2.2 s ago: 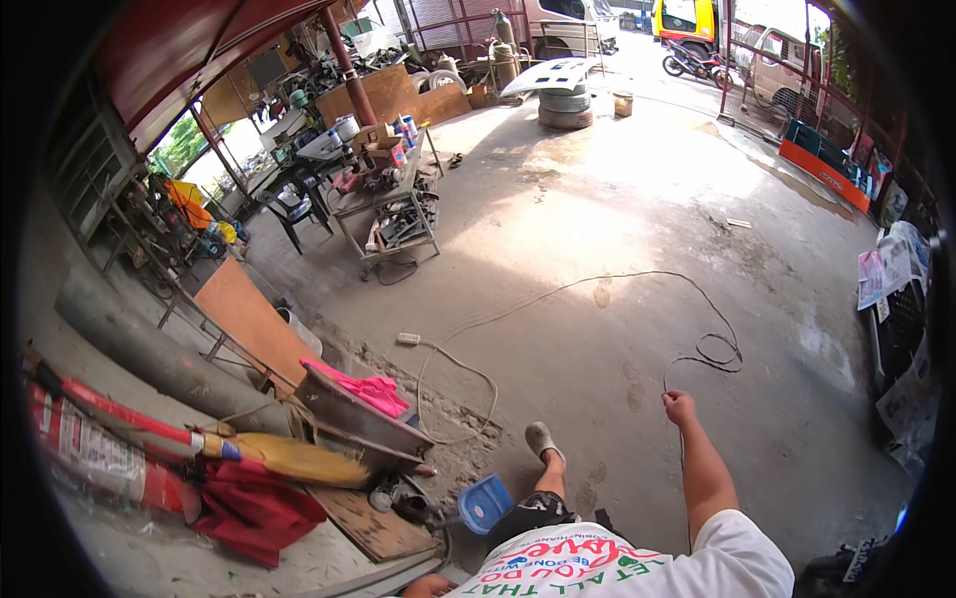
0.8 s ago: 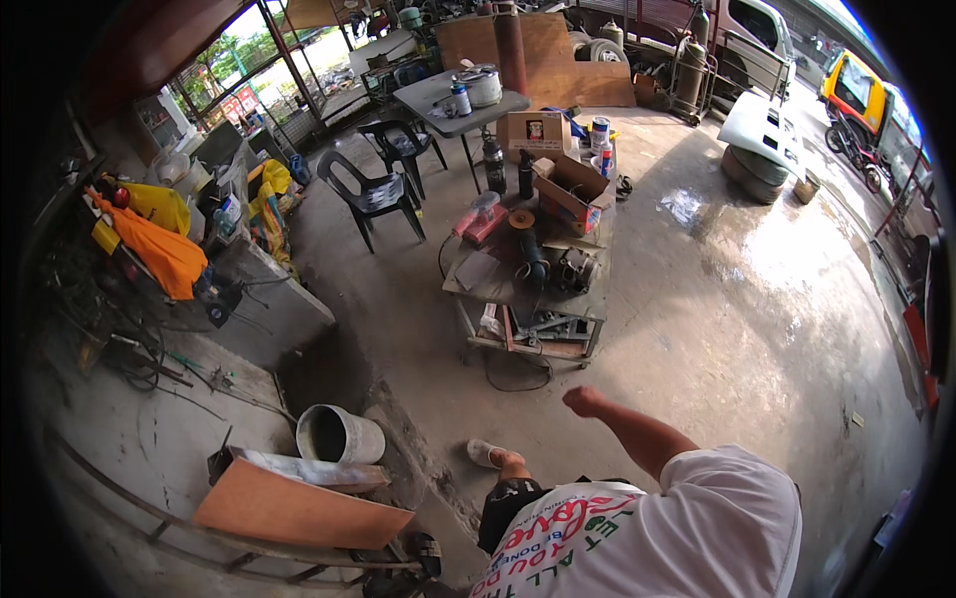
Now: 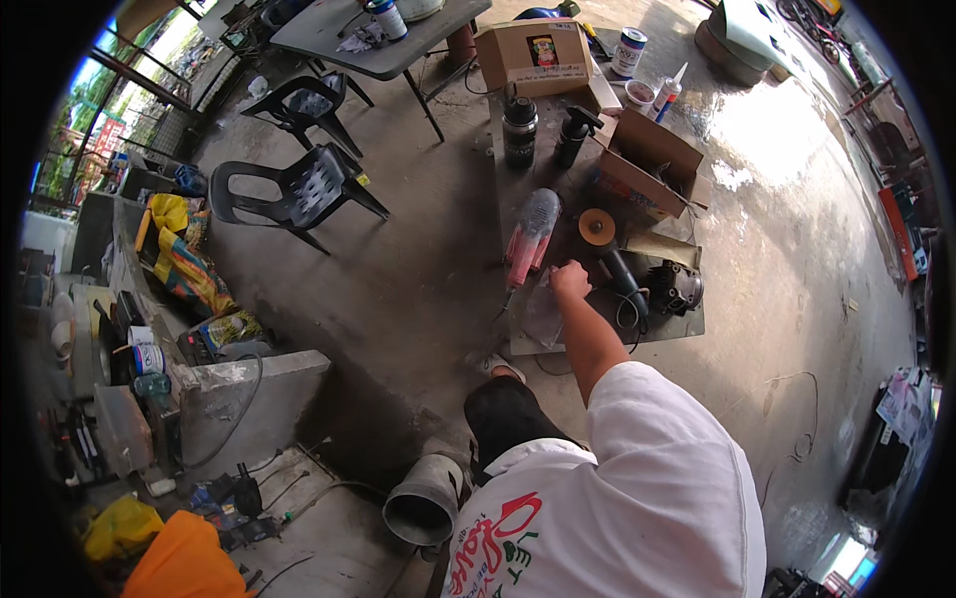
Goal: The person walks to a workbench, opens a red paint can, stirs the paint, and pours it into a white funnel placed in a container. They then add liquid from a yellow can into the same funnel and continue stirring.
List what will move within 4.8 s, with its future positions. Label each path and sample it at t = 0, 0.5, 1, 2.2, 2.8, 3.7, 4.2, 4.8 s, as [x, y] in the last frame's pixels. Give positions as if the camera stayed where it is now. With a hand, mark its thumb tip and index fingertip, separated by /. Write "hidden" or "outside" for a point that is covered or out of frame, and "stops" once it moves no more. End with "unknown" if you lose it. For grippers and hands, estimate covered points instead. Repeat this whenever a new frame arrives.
flat metal stirring stick: hidden hidden [554, 274] [658, 526] [774, 574] outside outside hidden
left hand: [470, 544]/[472, 541] [348, 462]/[349, 457] [373, 379]/[376, 380] [684, 496]/[672, 481] [691, 422]/[674, 408] outside/[766, 594] outside outside
right hand: [554, 269]/[566, 267] [553, 261]/[565, 263] [556, 291]/[548, 286] [656, 550]/[657, 545] [766, 577]/[764, 577] outside outside outside

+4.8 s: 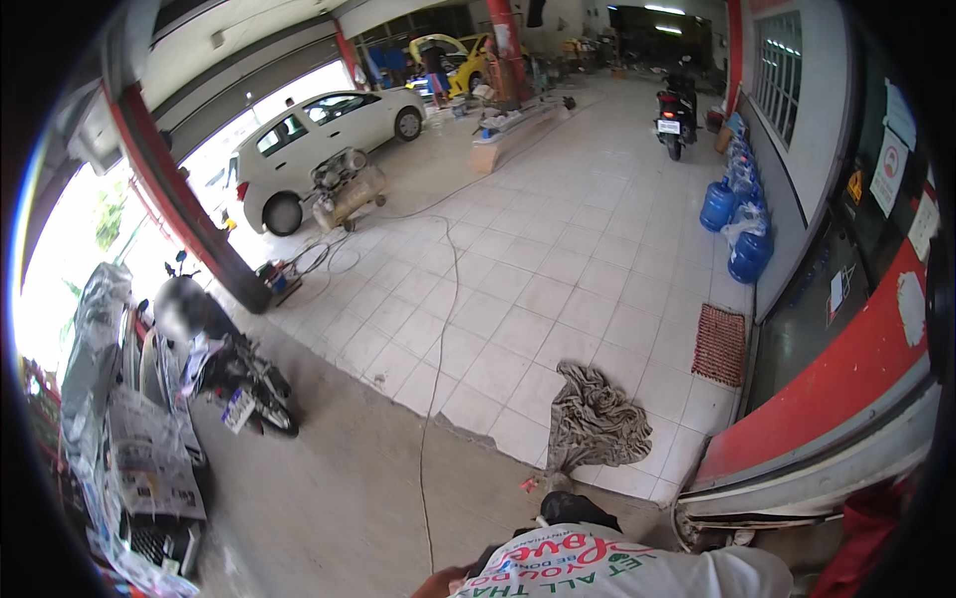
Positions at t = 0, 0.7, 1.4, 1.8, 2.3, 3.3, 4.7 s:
flat metal stirring stick: hidden hidden [601, 170] [592, 134] hidden hidden hidden
left hand: [478, 563]/[474, 562] [493, 308]/[489, 319] [510, 180]/[512, 185] [512, 175]/[511, 177] [534, 114]/[534, 116] [546, 96]/[545, 100] [572, 65]/[572, 66]
right hand: [648, 567]/[656, 568] [627, 331]/[629, 335] [595, 170]/[599, 171] [586, 135]/[591, 135] [599, 146]/[604, 151] [594, 102]/[598, 104] [607, 79]/[609, 81]

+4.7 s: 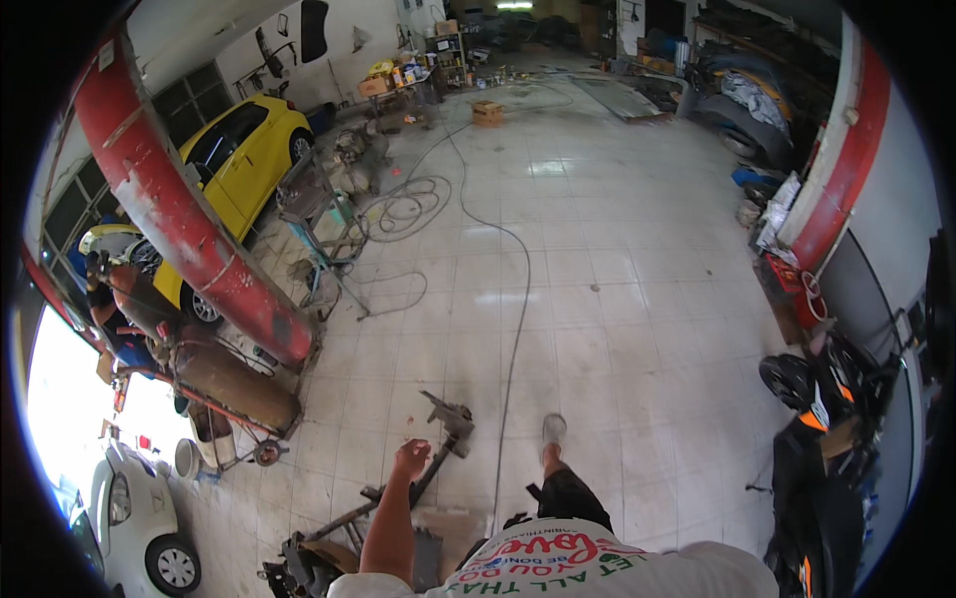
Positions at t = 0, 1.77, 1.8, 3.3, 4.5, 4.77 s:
flat metal stirring stick: hidden [512, 107] [504, 101] [474, 73] [447, 54] [436, 53]
left hand: [440, 449]/[443, 451] [448, 156]/[450, 159] [444, 156]/[446, 160] [438, 102]/[439, 105] [432, 69]/[432, 70] [431, 64]/[431, 65]
right hand: [653, 559]/[662, 559] [514, 109]/[520, 115] [506, 102]/[512, 108] [474, 74]/[476, 77] [443, 58]/[448, 59] [432, 57]/[436, 56]

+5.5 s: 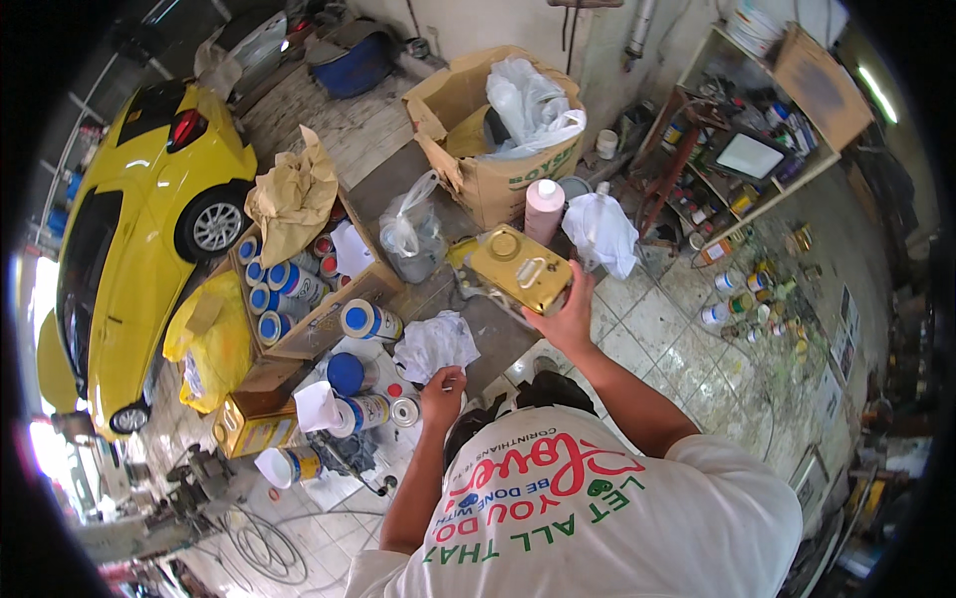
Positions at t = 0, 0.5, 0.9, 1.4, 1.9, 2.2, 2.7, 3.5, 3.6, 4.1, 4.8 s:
flat metal stirring stick: [587, 247] [599, 228] [622, 247] [521, 346] [504, 322] [532, 338] [533, 340] [538, 343] [536, 349] [513, 363] [548, 344]
yellow rectangular tin can: [518, 272] [535, 263] stops
crumpled white rag: [436, 345] [439, 345] [483, 308] [475, 311] stops
small silver can: [405, 413] [405, 413] [405, 413] [405, 413] [415, 386] [431, 324] stops
small red cap: [394, 390] [394, 390] [394, 390] [394, 390] [394, 390] [394, 390] [388, 383] [426, 316] stops
can with wide dark blue lid: [345, 374] [345, 374] [345, 374] [345, 374] [345, 374] [345, 374] [345, 374] [345, 374] [345, 374] [344, 363] [434, 365]
left hand: [463, 378]/[458, 369] [437, 371]/[393, 349] [482, 331]/[453, 305] [472, 399]/[452, 387] [432, 389]/[400, 372] [444, 333]/[418, 310] [410, 382]/[402, 377] [444, 324]/[439, 318] [441, 326]/[435, 316] [373, 356]/[341, 344] [455, 373]/[421, 340]
right hand: [529, 307]/[573, 261] [544, 305]/[587, 252] [572, 325]/[608, 280] [558, 372]/[554, 360] [548, 346]/[544, 326] [564, 355]/[559, 335] [569, 361]/[565, 341] [574, 365]/[570, 348] [569, 365]/[564, 348] [553, 371]/[545, 356] [584, 361]/[580, 348]

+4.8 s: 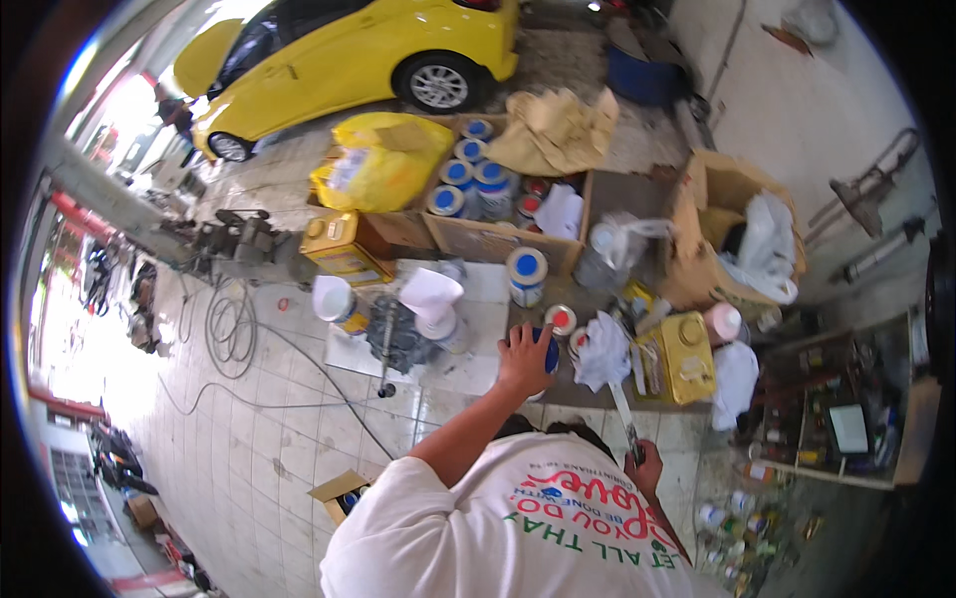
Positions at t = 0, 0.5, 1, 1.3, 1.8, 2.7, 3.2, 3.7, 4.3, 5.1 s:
flat metal stirring stick: [626, 419] [646, 431] [597, 392] [586, 378] [572, 365] [576, 381] stops
can with wide dark blue lid: [544, 356] [599, 395] [585, 390] stops
knotted clear plastic bag holding a can: [611, 251] [611, 251] [611, 251] [611, 251] [611, 251] [616, 251] [624, 234] [491, 375] [471, 376] [479, 379]
left hand: [548, 375]/[550, 329] [588, 414]/[615, 387] [552, 416]/[562, 392] [460, 403]/[463, 393] [435, 353]/[391, 298] [429, 397]/[379, 385] [388, 388]/[358, 379] [410, 398]/[401, 386] [480, 375]/[477, 364] [470, 375]/[473, 366]
right hand: [631, 453]/[638, 442] [644, 463]/[653, 452] [607, 423]/[616, 403] [603, 416]/[611, 393] [577, 383]/[594, 358] [641, 208]/[643, 209] [683, 171]/[681, 168] [531, 322]/[533, 318] [496, 363]/[493, 355] [476, 365]/[466, 354]

